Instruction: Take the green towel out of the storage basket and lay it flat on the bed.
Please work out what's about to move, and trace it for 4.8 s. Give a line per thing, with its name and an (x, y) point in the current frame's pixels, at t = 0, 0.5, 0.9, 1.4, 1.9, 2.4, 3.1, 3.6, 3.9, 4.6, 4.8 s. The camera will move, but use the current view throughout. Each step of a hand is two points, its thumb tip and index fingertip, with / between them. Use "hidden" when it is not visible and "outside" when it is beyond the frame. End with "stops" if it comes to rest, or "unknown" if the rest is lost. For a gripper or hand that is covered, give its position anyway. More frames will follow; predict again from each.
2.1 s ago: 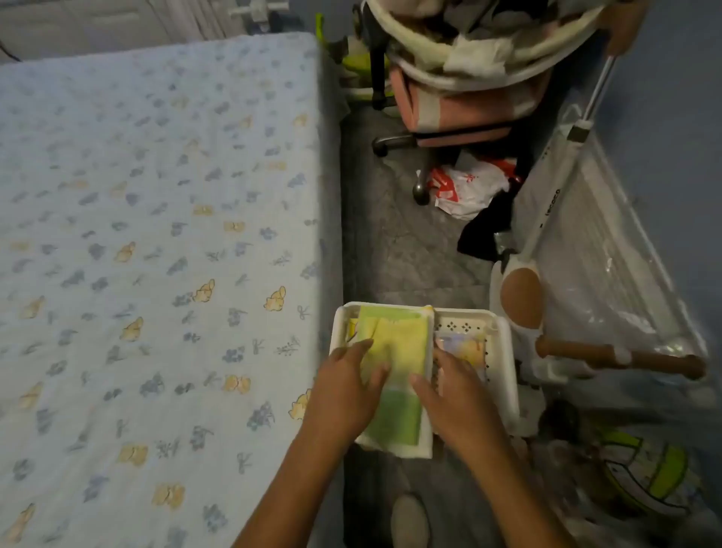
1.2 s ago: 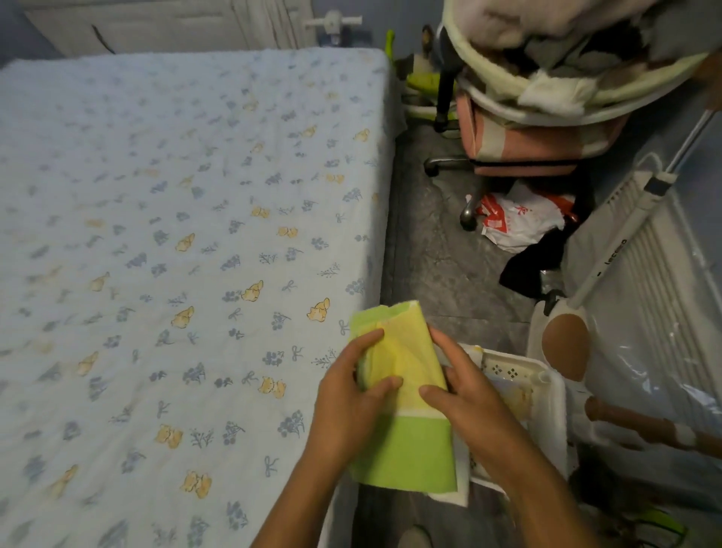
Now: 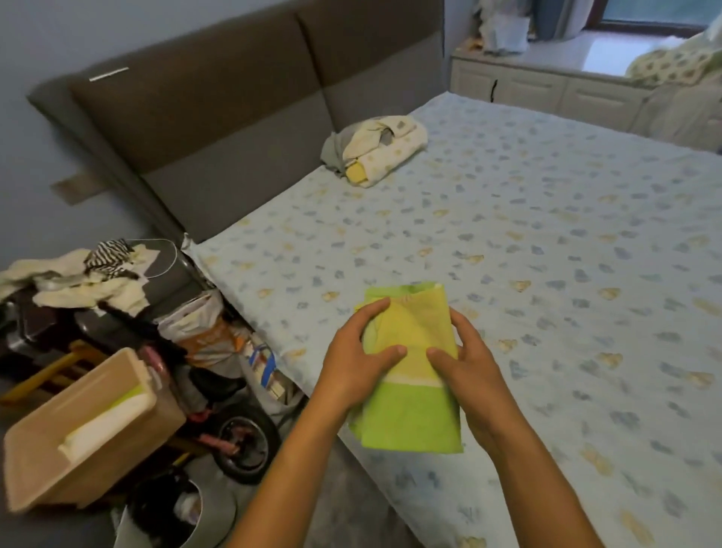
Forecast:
green cartoon-print towel: (407, 368) (339, 269) (346, 262) (370, 297) (382, 298) (395, 288) (394, 292) (384, 301) (384, 300) (389, 299) (391, 299)
left hand: (405, 345)/(390, 299) (339, 252)/(328, 224) (345, 249)/(340, 229) (365, 286)/(362, 279) (371, 287)/(363, 293) (395, 259)/(401, 261) (361, 299)/(364, 293) (351, 295)/(350, 290) (352, 312)/(360, 310) (366, 309)/(371, 303) (357, 304)/(360, 303)
right hand: (430, 345)/(438, 306) (357, 258)/(367, 237) (358, 255)/(370, 241) (377, 294)/(396, 283) (411, 307)/(416, 293) (426, 294)/(420, 302) (411, 300)/(415, 293) (421, 294)/(431, 292) (430, 284)/(442, 280) (411, 290)/(424, 281) (404, 301)/(414, 296)

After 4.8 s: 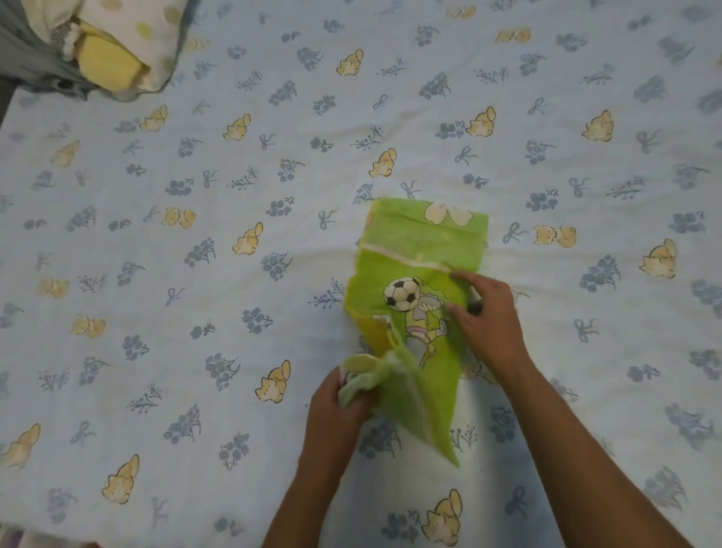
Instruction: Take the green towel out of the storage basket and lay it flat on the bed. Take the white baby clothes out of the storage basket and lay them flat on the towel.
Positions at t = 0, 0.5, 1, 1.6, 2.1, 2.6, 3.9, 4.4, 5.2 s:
green cartoon-print towel: (415, 316) (412, 341) (409, 388) (411, 413) (411, 401) (414, 341) (450, 261) stops
left hand: (370, 391)/(372, 383) (368, 465)/(362, 446) outside/(352, 533) outside (378, 308)/(341, 296) (383, 230)/(390, 209) unknown
right hand: (445, 304)/(452, 276) (457, 429)/(439, 404) (425, 527)/(424, 478) outside/(452, 500) (456, 332)/(463, 303) (451, 248)/(457, 206) unknown

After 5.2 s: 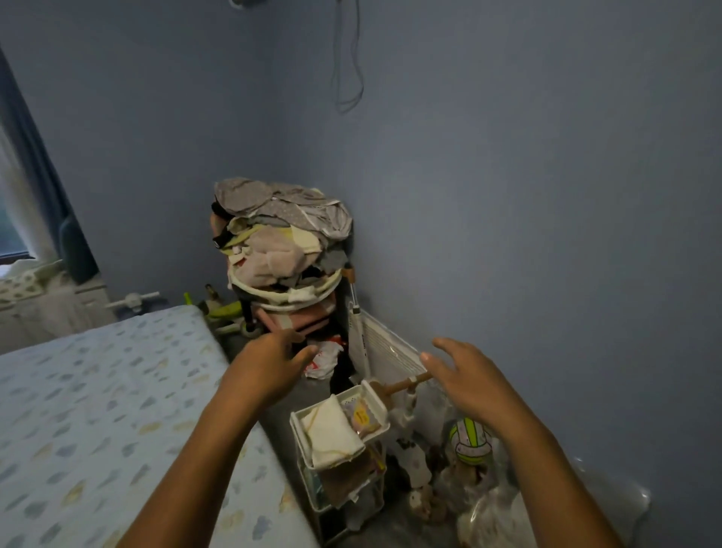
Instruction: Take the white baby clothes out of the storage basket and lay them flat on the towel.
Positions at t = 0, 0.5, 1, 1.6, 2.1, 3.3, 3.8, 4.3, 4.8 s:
white baby bodysuit with yellow trim: (331, 432) (331, 432) (331, 432) (339, 438) (306, 408) outside outside outside outside
left hand: (318, 344)/(303, 335) (332, 345)/(318, 344) (338, 406)/(323, 407) (340, 425)/(318, 416) (308, 395)/(281, 387) outside outside outside outside
right hand: (423, 351)/(430, 334) (378, 342)/(379, 338) (349, 404)/(349, 399) (343, 427)/(334, 403) (313, 400)/(299, 372) outside outside outside outside

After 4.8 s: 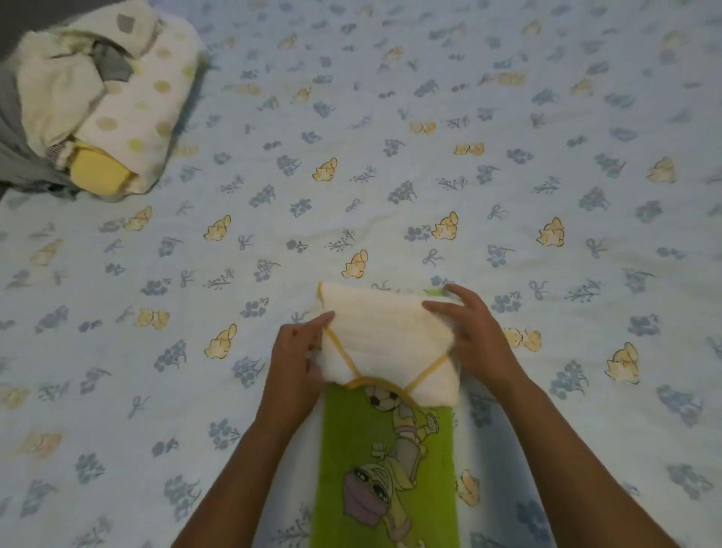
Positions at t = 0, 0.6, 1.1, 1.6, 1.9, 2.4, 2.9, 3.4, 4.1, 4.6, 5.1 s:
white baby bodysuit with yellow trim: (389, 342) (395, 304) (394, 294) (395, 293) (393, 290) (396, 304) (392, 304) (403, 306) (388, 308) (397, 280) (397, 280)
left hand: (316, 353)/(329, 317) (347, 255)/(331, 280) (364, 280)/(374, 274) (323, 250)/(308, 235) (330, 256)/(318, 242) (356, 301)/(342, 279) (366, 319)/(379, 301) (391, 327)/(383, 312) (323, 259)/(300, 244) unknown
right hand: (464, 341)/(429, 306) (448, 273)/(445, 286) (409, 281)/(402, 262) (486, 254)/(523, 239) (400, 318)/(403, 300) (382, 408)/(379, 411) (454, 316)/(445, 317) (572, 301)/(568, 287) (543, 277)/(561, 265) unknown

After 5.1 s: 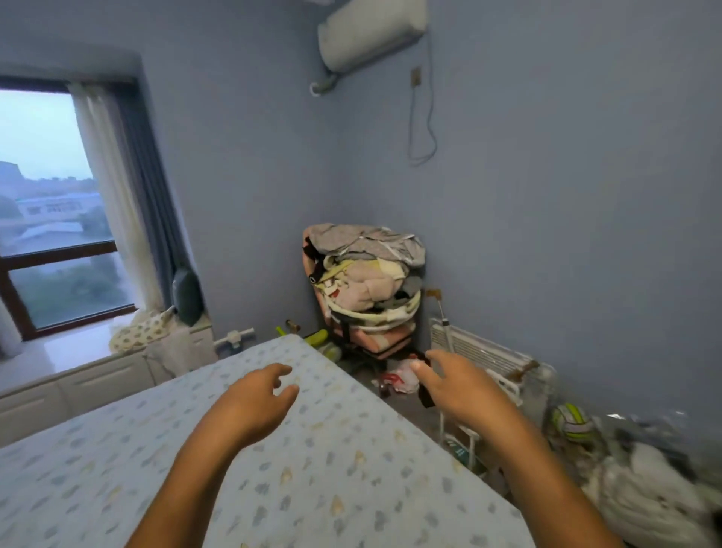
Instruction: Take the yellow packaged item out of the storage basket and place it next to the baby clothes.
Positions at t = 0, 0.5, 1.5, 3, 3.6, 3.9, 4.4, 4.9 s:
small yellow shiny package: (491, 399) (491, 399) (491, 399) (488, 403) (466, 395) (471, 462) outside outside
left hand: (300, 379)/(293, 360) (541, 325)/(512, 311) (540, 296)/(521, 291) (496, 391)/(480, 383) (475, 382)/(464, 372) (481, 449)/(468, 437) outside outside
right hand: (410, 357)/(423, 347) (645, 305)/(635, 301) (580, 282)/(574, 286) (494, 389)/(480, 379) (470, 385)/(451, 372) (476, 451)/(448, 435) outside outside

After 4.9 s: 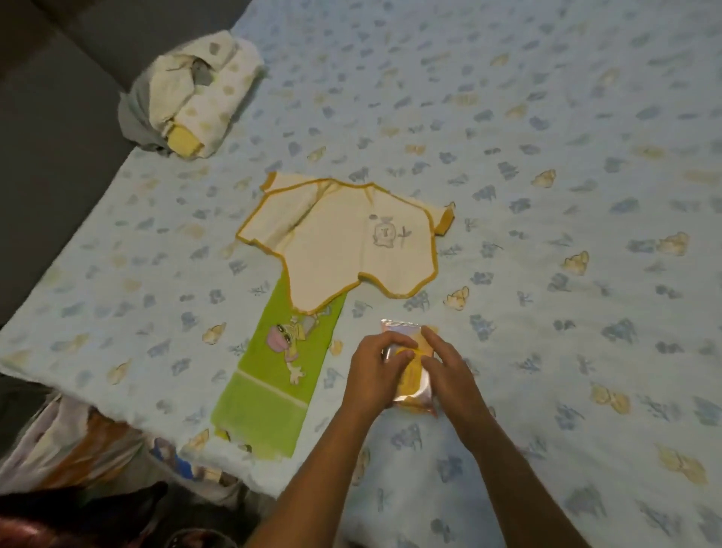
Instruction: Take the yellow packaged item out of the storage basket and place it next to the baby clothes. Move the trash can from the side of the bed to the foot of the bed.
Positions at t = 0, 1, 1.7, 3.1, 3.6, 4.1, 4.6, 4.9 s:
small yellow shiny package: (408, 365) (406, 333) (411, 322) (405, 322) (411, 330) (411, 330) (411, 330) hidden
left hand: (410, 351)/(414, 344) (399, 343)/(400, 341) (398, 329)/(400, 317) (390, 330)/(392, 319) (337, 196)/(330, 184) unknown
right hand: (427, 353)/(426, 327) (424, 326)/(428, 312) (408, 331)/(428, 302) (412, 314)/(428, 308) (467, 191)/(489, 181) unknown

